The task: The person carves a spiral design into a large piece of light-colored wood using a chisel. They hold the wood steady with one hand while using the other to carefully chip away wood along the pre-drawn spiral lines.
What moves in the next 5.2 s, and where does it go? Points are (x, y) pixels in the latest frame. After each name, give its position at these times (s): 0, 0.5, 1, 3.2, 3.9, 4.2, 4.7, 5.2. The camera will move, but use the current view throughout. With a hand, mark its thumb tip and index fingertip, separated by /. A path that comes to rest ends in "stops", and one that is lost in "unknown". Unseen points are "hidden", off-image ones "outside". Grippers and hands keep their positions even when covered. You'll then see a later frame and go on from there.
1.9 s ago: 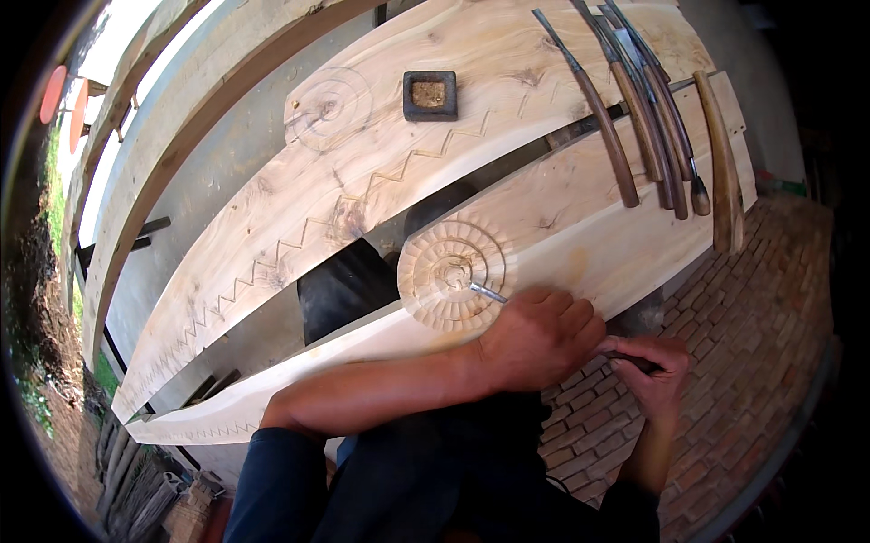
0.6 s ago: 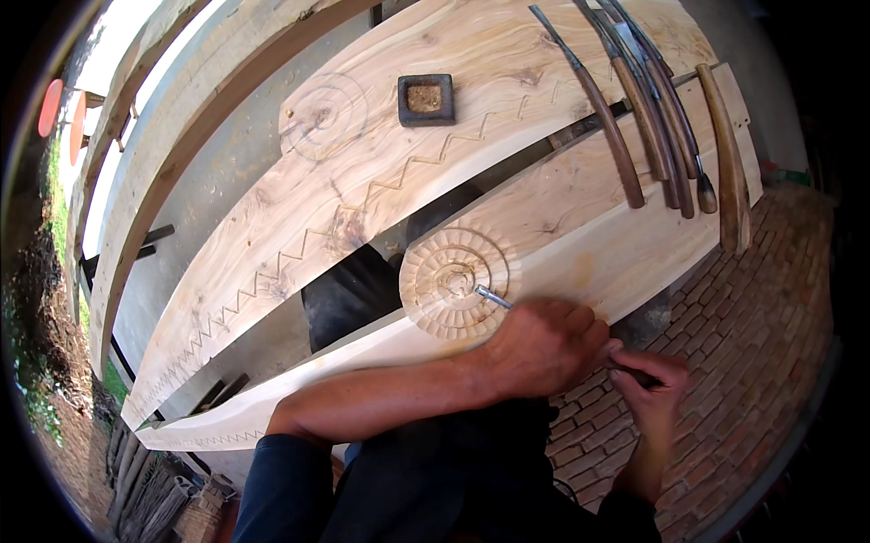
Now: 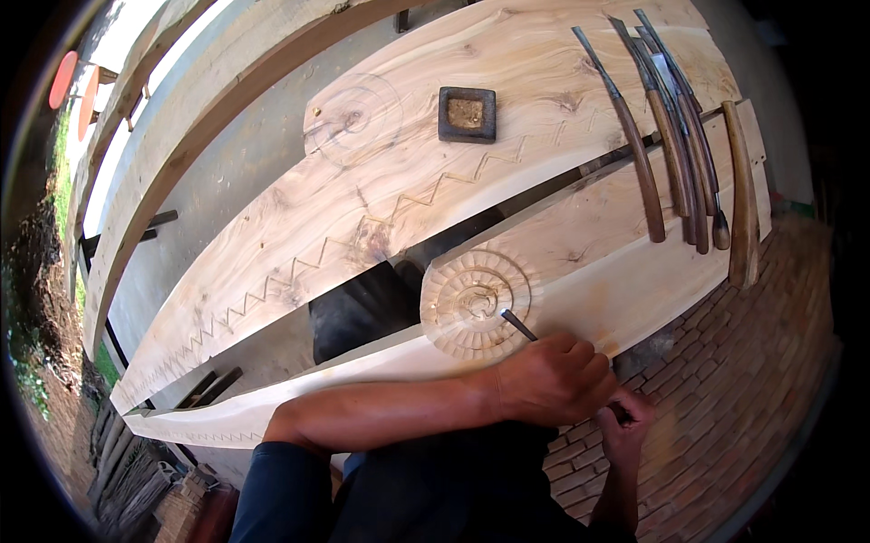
metal carving chisel with dark wooden handle: (568, 369) (551, 392) (537, 387) (552, 385) (553, 382) (552, 384) (543, 394) (539, 395)
left hand: (600, 386)/(578, 388) (584, 428)/(557, 411) (579, 411)/(548, 390) (579, 408)/(551, 393) (580, 400)/(553, 388) (580, 400)/(554, 390) (577, 415)/(545, 405) (569, 420)/(540, 403)
right hand: (593, 410)/(596, 401) (550, 442)/(553, 426) (544, 439)/(551, 411) (573, 430)/(575, 407) (574, 425)/(576, 401) (574, 427)/(577, 402) (568, 437)/(567, 414) (553, 443)/(557, 418)

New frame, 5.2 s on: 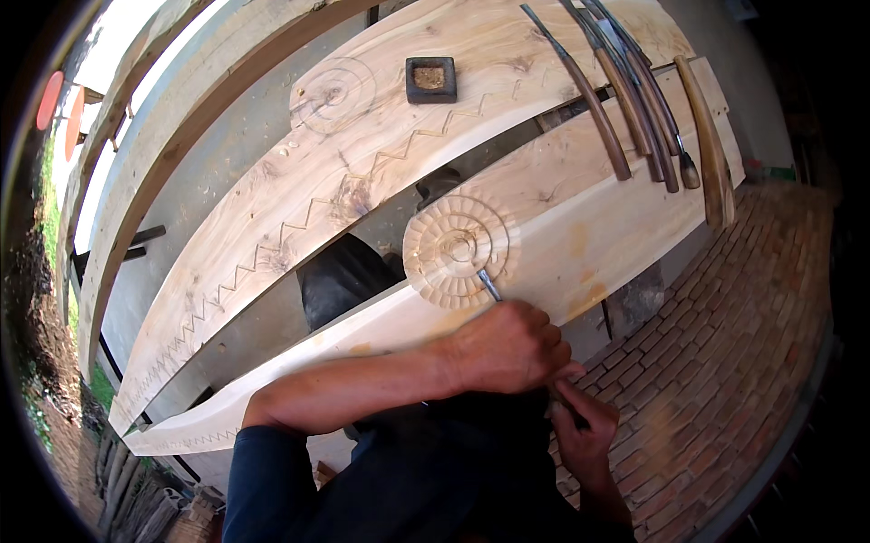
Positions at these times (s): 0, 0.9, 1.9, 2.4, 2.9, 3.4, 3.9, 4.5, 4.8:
metal carving chisel with dark wooden handle: (534, 353) (530, 350) (541, 354) (541, 351) (538, 347) (531, 342) (544, 349) (548, 342) (542, 338)
left hand: (568, 373)/(536, 359) (574, 374)/(538, 359) (570, 377)/(538, 358) (571, 370)/(538, 356) (573, 361)/(539, 351) (573, 362)/(535, 352) (573, 370)/(543, 355) (576, 358)/(549, 346) (568, 360)/(543, 349)
right hand: (556, 405)/(557, 376) (551, 405)/(550, 376) (567, 400)/(565, 379) (564, 401)/(566, 376) (562, 397)/(563, 367) (561, 395)/(560, 369) (571, 396)/(571, 375) (577, 387)/(573, 359) (578, 389)/(571, 362)

